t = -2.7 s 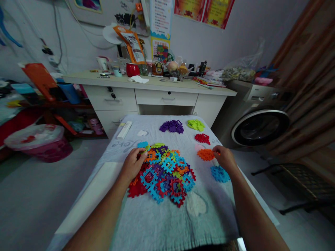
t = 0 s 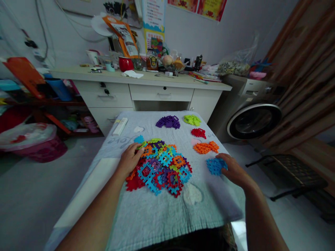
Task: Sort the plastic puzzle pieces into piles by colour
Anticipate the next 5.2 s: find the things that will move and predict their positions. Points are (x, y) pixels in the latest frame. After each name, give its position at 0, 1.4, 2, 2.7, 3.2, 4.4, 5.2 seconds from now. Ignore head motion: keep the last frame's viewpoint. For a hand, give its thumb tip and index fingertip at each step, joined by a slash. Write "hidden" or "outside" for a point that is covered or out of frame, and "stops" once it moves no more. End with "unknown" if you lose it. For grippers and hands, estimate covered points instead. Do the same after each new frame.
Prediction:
blue window puzzle piece: (165, 159) (189, 140) (199, 131) (210, 165) hidden hidden hidden
right hand: (224, 169)/(215, 157) (189, 145)/(188, 137) (199, 135)/(198, 129) (213, 170)/(207, 161) (174, 152)/(170, 147) (181, 143)/(178, 142) unknown

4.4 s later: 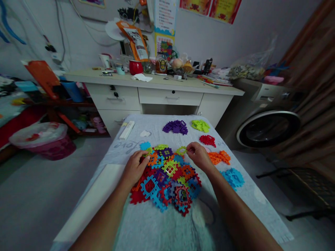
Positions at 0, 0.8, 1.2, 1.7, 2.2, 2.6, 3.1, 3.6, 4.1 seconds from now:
purple window puzzle piece: (166, 153) (166, 153) (166, 153) (166, 153) (165, 152) (169, 150) (173, 132) (172, 128) hidden

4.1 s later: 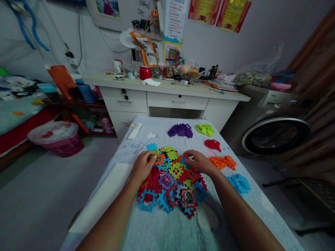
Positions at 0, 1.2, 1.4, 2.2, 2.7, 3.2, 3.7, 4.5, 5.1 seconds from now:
solid blue puzzle piece: (184, 160) (217, 163) (235, 173) (232, 184) (244, 184) (244, 184) (244, 184) hidden hidden
orange window puzzle piece: (193, 174) (193, 174) (193, 174) (193, 174) (194, 175) (196, 170) (193, 173) (217, 159) hidden
right hand: (186, 161)/(182, 156) (220, 161)/(216, 158) (237, 168)/(233, 166) (228, 174)/(224, 172) (199, 186)/(191, 176) (199, 173)/(195, 170) (196, 177)/(194, 176) (221, 158)/(217, 157) (209, 166)/(208, 163)

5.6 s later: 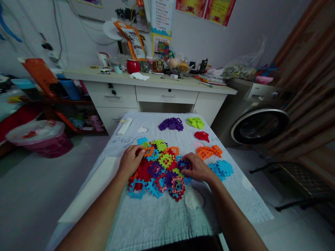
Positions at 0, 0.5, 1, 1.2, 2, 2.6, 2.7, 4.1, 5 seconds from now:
purple frame puzzle piece: (184, 165) (186, 157) (180, 136) (178, 132) (176, 128) hidden hidden hidden hidden
orange lattice puzzle piece: (173, 151) (173, 151) (173, 151) (173, 151) (173, 151) (174, 150) (174, 151) (173, 150) (180, 145)
right hand: (183, 171)/(183, 161) (189, 153)/(189, 161) (183, 133)/(183, 136) (179, 128)/(182, 128) (178, 135)/(179, 130) (177, 146)/(177, 143) (177, 146)/(177, 143) (174, 152)/(174, 146) (184, 144)/(183, 140)

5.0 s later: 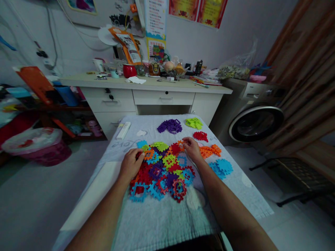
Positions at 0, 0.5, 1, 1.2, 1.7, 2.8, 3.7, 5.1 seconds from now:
orange lattice puzzle piece: (180, 146) (180, 145) (177, 149) (177, 148) (202, 145) hidden hidden hidden
orange frame puzzle piece: hidden hidden hidden hidden (176, 147) (176, 148) (203, 142) hidden
right hand: (183, 145)/(182, 141) (183, 142)/(183, 139) (178, 147)/(177, 145) (179, 148)/(178, 147) (203, 143)/(201, 141) (176, 153)/(176, 147) (206, 137)/(203, 140) (182, 163)/(181, 155)

